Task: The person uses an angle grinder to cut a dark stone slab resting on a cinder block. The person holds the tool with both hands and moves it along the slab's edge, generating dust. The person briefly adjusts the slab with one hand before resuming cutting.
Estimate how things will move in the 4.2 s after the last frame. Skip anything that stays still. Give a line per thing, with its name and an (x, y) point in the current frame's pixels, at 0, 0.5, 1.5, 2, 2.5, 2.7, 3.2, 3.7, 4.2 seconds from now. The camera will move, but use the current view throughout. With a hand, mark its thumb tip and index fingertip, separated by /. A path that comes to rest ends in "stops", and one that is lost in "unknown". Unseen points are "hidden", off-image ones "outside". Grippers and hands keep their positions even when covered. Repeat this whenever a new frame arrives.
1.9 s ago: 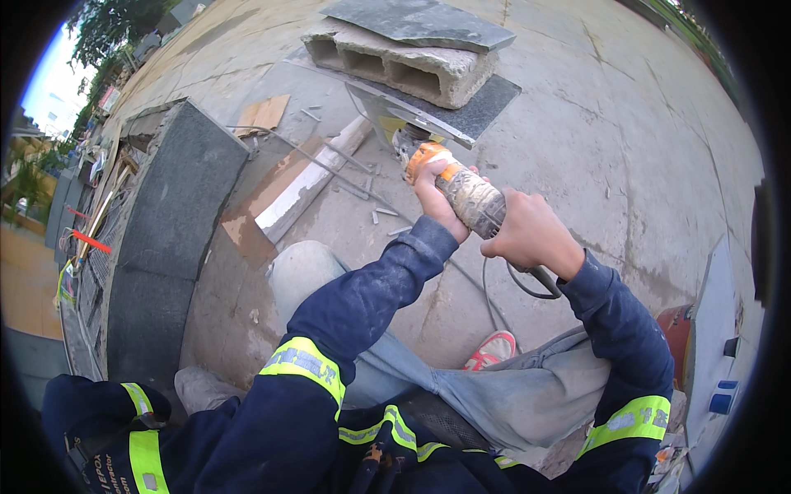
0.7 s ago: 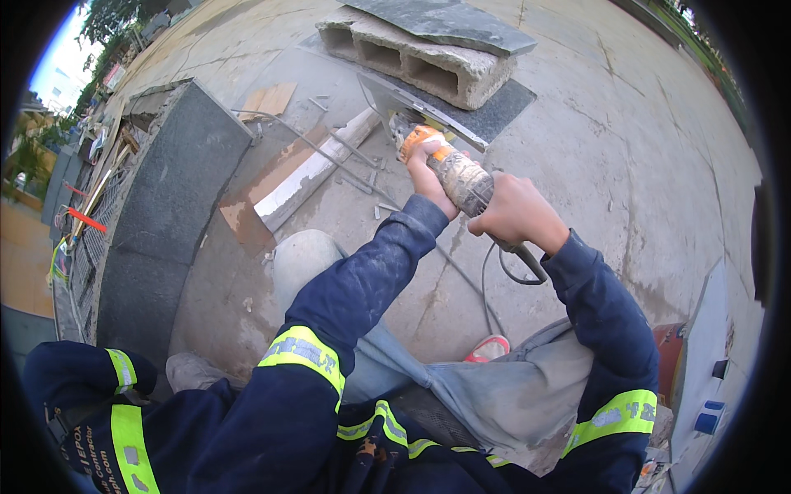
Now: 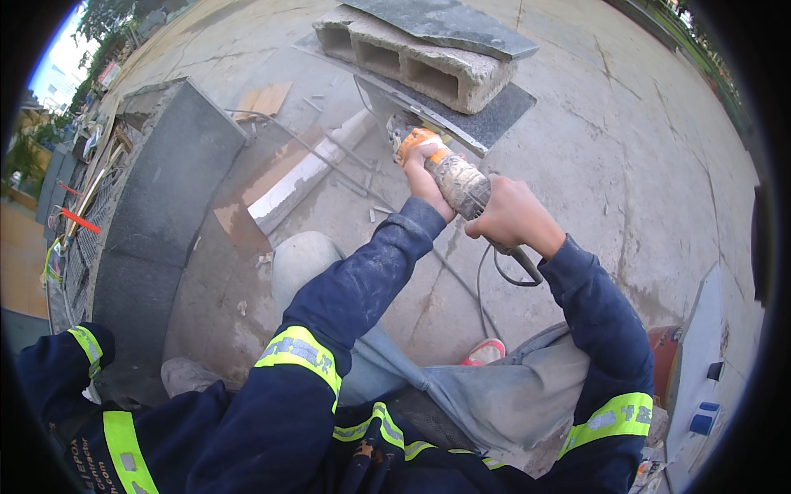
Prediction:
orange and grey angle grinder: (444, 165) (458, 180) (466, 177) (448, 173) (447, 174) (448, 176) (455, 181) (458, 182) (461, 185)
left hand: (429, 144)/(446, 148) (444, 156)/(460, 160) (444, 153)/(460, 154) (434, 149)/(449, 153) (432, 150)/(447, 154) (434, 153)/(449, 156) (437, 156)/(458, 163) (442, 158)/(461, 165) (447, 160)/(465, 167)
right hand: (473, 230)/(496, 205) (491, 246)/(513, 221) (490, 240)/(501, 219) (478, 238)/(499, 215) (475, 238)/(494, 214) (479, 241)/(497, 215) (486, 246)/(506, 219) (489, 249)/(510, 223) (493, 252)/(515, 226)

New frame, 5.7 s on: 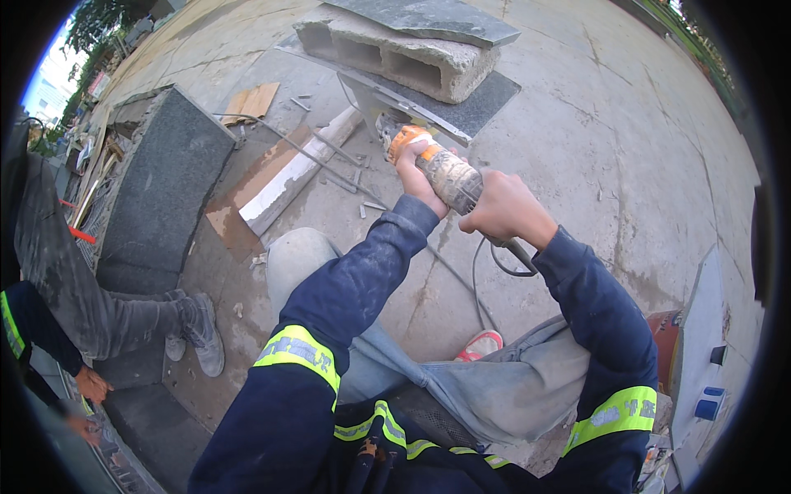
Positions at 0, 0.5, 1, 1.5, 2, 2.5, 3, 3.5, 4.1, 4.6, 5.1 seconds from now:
orange and grey angle grinder: (436, 163) (442, 167) (449, 173) (453, 175) (453, 175) (447, 168) (439, 163) (446, 168) (455, 177) (463, 183) (458, 173)
left hand: (422, 140)/(440, 144) (425, 143)/(445, 148) (431, 148)/(456, 157) (435, 149)/(457, 158) (437, 151)/(455, 157) (427, 144)/(451, 152) (423, 140)/(440, 145) (427, 144)/(449, 152) (438, 153)/(455, 158) (445, 156)/(463, 162) (442, 150)/(460, 155)
right hand: (470, 225)/(489, 199) (475, 231)/(495, 203) (484, 238)/(505, 210) (487, 241)/(509, 215) (489, 242)/(509, 213) (478, 233)/(500, 206) (469, 226)/(491, 201) (476, 232)/(497, 203) (489, 243)/(511, 215) (495, 250)/(516, 221) (489, 238)/(505, 209)

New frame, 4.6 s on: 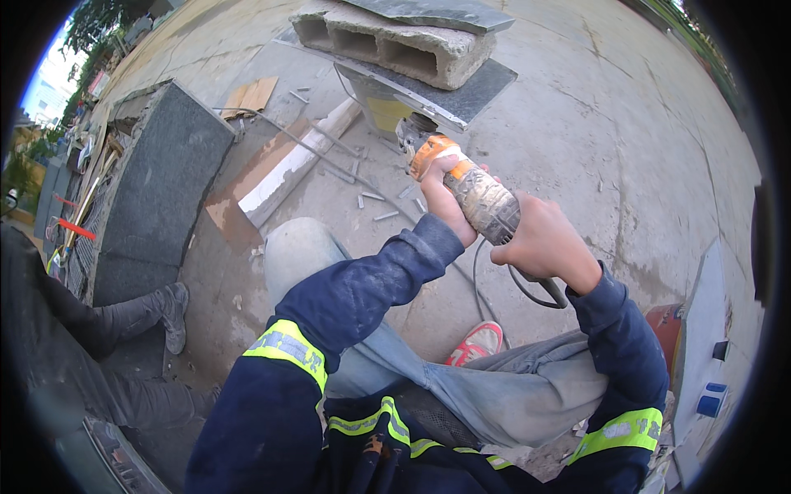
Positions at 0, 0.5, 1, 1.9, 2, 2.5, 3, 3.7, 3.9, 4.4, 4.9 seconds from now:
orange and grey angle grinder: (468, 183) (464, 172) (458, 162) (451, 168) (452, 169) (461, 175) (462, 176) (448, 162) (448, 163) (459, 174) (465, 176)
left hand: (450, 155)/(468, 160) (447, 149)/(465, 152) (442, 140)/(460, 143) (433, 143)/(455, 149) (435, 144)/(457, 150) (443, 150)/(462, 156) (443, 150)/(462, 156) (430, 138)/(450, 143) (430, 139)/(451, 145) (442, 149)/(458, 153) (447, 151)/(464, 157)
right hand: (500, 251)/(521, 221) (495, 240)/(510, 210) (488, 228)/(502, 203) (484, 234)/(506, 207) (487, 236)/(508, 208) (496, 243)/(517, 216) (495, 245)/(518, 217) (479, 228)/(503, 203) (479, 228)/(502, 203) (493, 242)/(516, 213) (499, 248)/(520, 218)

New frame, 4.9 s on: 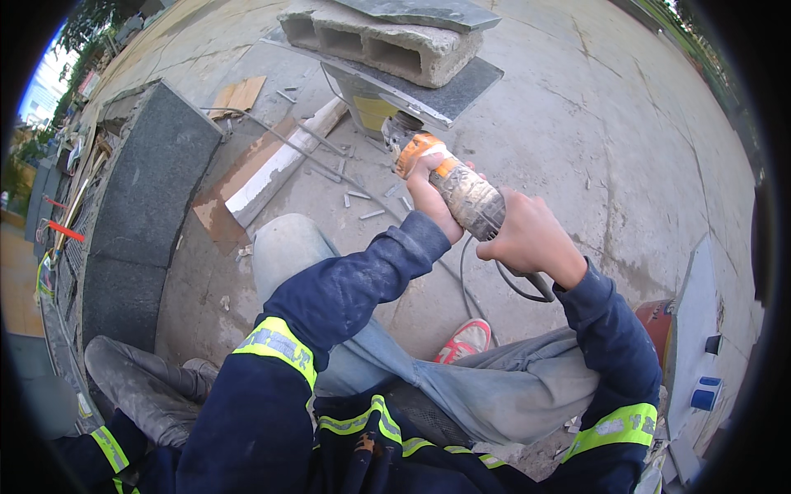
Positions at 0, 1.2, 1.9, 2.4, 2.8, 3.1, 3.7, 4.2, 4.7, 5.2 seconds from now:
orange and grey angle grinder: (454, 178) (451, 173) (438, 163) (439, 165) (444, 171) (450, 175) (461, 183) (460, 180) (452, 171) (445, 165)
left hand: (436, 153)/(452, 158) (433, 150)/(450, 155) (420, 140)/(440, 146) (422, 143)/(443, 150) (427, 146)/(447, 153) (436, 152)/(450, 156) (443, 158)/(461, 163) (443, 156)/(460, 161) (434, 146)/(452, 153) (426, 142)/(445, 148)
right hand: (487, 248)/(507, 219) (484, 242)/(507, 216) (470, 227)/(493, 202) (473, 230)/(495, 204) (480, 237)/(501, 210) (487, 243)/(506, 215) (495, 253)/(516, 223) (495, 252)/(518, 222) (488, 242)/(509, 212) (481, 233)/(500, 204)

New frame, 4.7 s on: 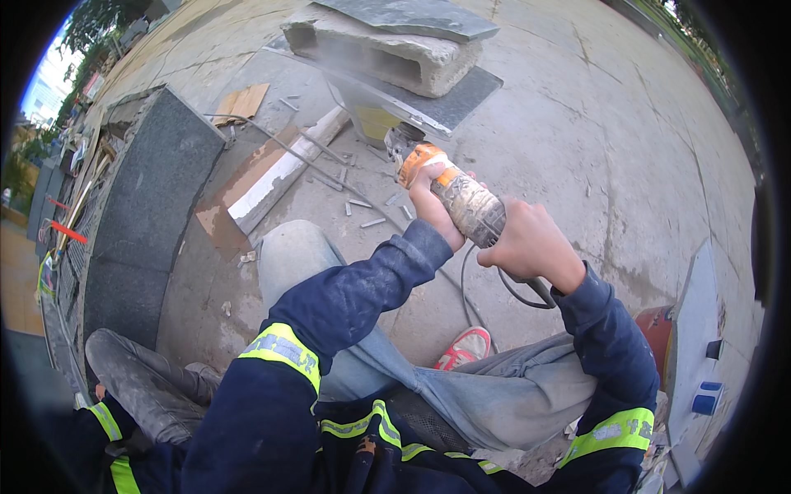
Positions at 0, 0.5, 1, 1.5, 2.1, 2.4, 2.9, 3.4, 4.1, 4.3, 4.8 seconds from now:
right hand: (488, 256)/(509, 226) (481, 247)/(499, 219) (475, 242)/(495, 215) (482, 250)/(504, 221) (489, 256)/(510, 226) (483, 249)/(505, 222) (476, 240)/(498, 215) (486, 253)/(508, 225) (485, 251)/(508, 222) (480, 246)/(503, 218) (482, 245)/(503, 217)

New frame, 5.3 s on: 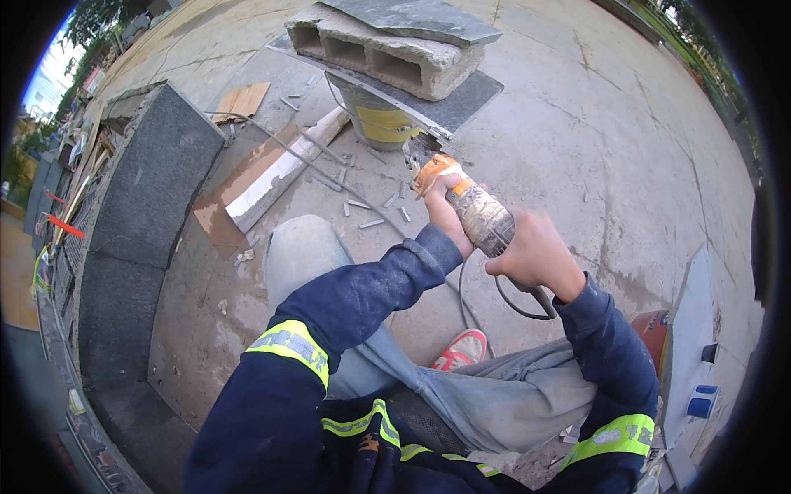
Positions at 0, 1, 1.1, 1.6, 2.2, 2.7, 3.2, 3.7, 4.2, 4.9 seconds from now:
orange and grey angle grinder: (467, 198) (456, 192) (456, 189) (443, 193) (367, 209) (385, 199) (426, 204) (458, 211) (459, 209) (464, 206)
left hand: (450, 175)/(466, 179) (438, 170)/(459, 173) (437, 166)/(459, 172) (424, 170)/(441, 175) (350, 198)/(367, 187) (387, 203)/(405, 186) (436, 206)/(445, 196) (465, 205)/(465, 200) (461, 204)/(471, 196) (463, 201)/(476, 195)
right hand: (496, 264)/(513, 235) (501, 257)/(513, 226) (501, 254)/(511, 224) (487, 258)/(496, 229) (403, 265)/(399, 251) (413, 269)/(411, 253) (439, 272)/(442, 249) (466, 268)/(488, 240) (478, 267)/(493, 227) (485, 262)/(500, 228)

